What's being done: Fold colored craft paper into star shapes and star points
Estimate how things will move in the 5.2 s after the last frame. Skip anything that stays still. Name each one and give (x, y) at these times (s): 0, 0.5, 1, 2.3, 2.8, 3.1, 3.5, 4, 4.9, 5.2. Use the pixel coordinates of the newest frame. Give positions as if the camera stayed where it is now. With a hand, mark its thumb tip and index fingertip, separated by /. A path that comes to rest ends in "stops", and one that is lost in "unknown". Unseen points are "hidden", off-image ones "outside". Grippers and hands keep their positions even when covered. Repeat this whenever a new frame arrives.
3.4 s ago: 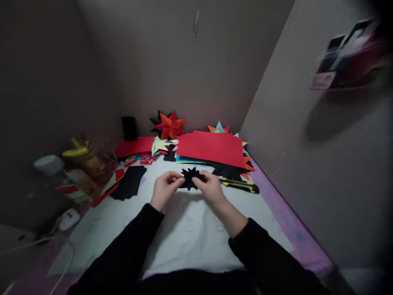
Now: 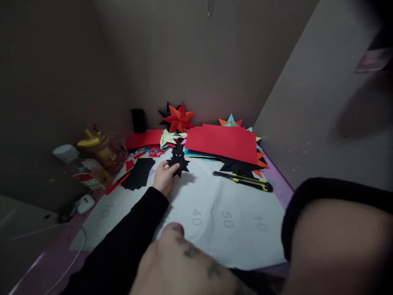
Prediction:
small black origami star: (179, 165) (180, 163) (184, 167) (198, 169) (194, 176) (195, 175) (195, 173) (195, 173) (195, 176) (196, 176)
left hand: (181, 164)/(174, 162) (181, 164)/(173, 161) (184, 167)/(176, 162) (189, 171)/(186, 170) (195, 178)/(193, 175) (196, 177)/(192, 174) (196, 175)/(190, 175) (197, 178)/(191, 175) (196, 179)/(194, 172) (196, 179)/(195, 173)

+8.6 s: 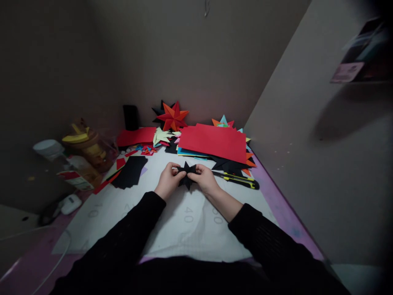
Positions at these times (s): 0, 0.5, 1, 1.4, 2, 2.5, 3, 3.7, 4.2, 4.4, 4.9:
small black origami star: (187, 175) (188, 174) (185, 175) (184, 177) (188, 175) (190, 172) (187, 170) (186, 176) (185, 175) (187, 170) (176, 167)
left hand: (187, 172)/(180, 167) (189, 176)/(182, 168) (186, 174)/(180, 164) (186, 176)/(181, 164) (187, 177)/(181, 165) (180, 164)/(186, 167) (184, 172)/(185, 168) (187, 176)/(184, 173) (179, 165)/(178, 164) (168, 160)/(172, 164) (179, 167)/(177, 164)
right hand: (188, 174)/(191, 171) (191, 171)/(192, 170) (187, 175)/(192, 177) (186, 175)/(191, 178) (189, 172)/(194, 176) (197, 175)/(191, 173) (206, 163)/(204, 153) (187, 176)/(192, 180) (190, 170)/(193, 176) (194, 166)/(196, 173) (194, 174)/(188, 171)

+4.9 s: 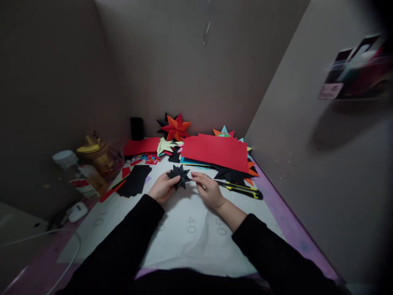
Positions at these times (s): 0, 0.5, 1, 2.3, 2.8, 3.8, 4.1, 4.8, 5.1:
small black origami star: (179, 176) (187, 179) (187, 179) (188, 181) (190, 180) (190, 185) (189, 180) stops
left hand: (182, 176)/(181, 174) (186, 180)/(184, 183) (191, 184)/(187, 177) (190, 184)/(187, 178) (186, 186)/(188, 180) (192, 187)/(188, 179) (190, 182)/(184, 180) (191, 182)/(186, 187) (190, 180)/(184, 186)
right hand: (197, 183)/(191, 180) (191, 182)/(196, 186) (190, 182)/(194, 186) (193, 182)/(190, 182) (194, 180)/(193, 182) (195, 180)/(193, 183) (192, 182)/(197, 170) (194, 183)/(197, 172) (194, 182)/(198, 173)

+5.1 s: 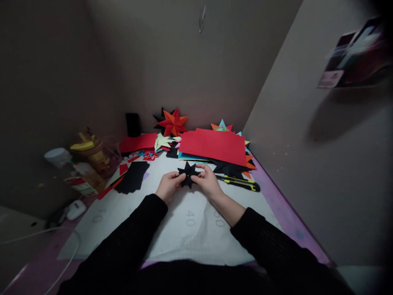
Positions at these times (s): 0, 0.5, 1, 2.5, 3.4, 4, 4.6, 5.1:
left hand: (187, 175)/(182, 181) (190, 179)/(187, 178) (188, 178)/(187, 178) (185, 178)/(185, 177) (187, 179)/(186, 179) (191, 183)/(189, 181) (187, 174)/(184, 177) (189, 178)/(189, 178)
right hand: (192, 177)/(196, 167) (191, 177)/(194, 170) (194, 176)/(194, 171) (192, 177)/(191, 177) (189, 178)/(187, 178) (193, 174)/(190, 178) (193, 177)/(194, 167) (194, 176)/(193, 168)

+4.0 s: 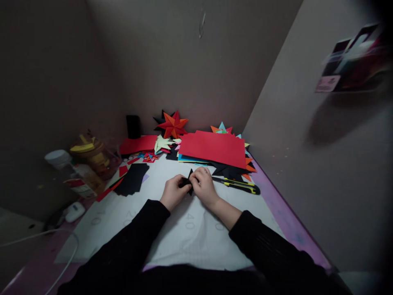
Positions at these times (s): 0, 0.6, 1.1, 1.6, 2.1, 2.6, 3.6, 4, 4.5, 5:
left hand: (190, 185)/(188, 184) (186, 176)/(184, 180) (188, 181)/(188, 180) (190, 183)/(189, 177) (190, 180)/(188, 175) (183, 174)/(182, 178) (190, 182)/(185, 185) (189, 180)/(185, 184) (193, 182)/(187, 178) (190, 180)/(187, 178)
right hand: (192, 177)/(189, 181) (192, 180)/(194, 170) (193, 179)/(192, 170) (195, 177)/(193, 176) (191, 179)/(193, 174) (190, 180)/(192, 175) (194, 174)/(195, 174) (193, 174)/(195, 175) (192, 175)/(193, 177) (195, 174)/(197, 168)

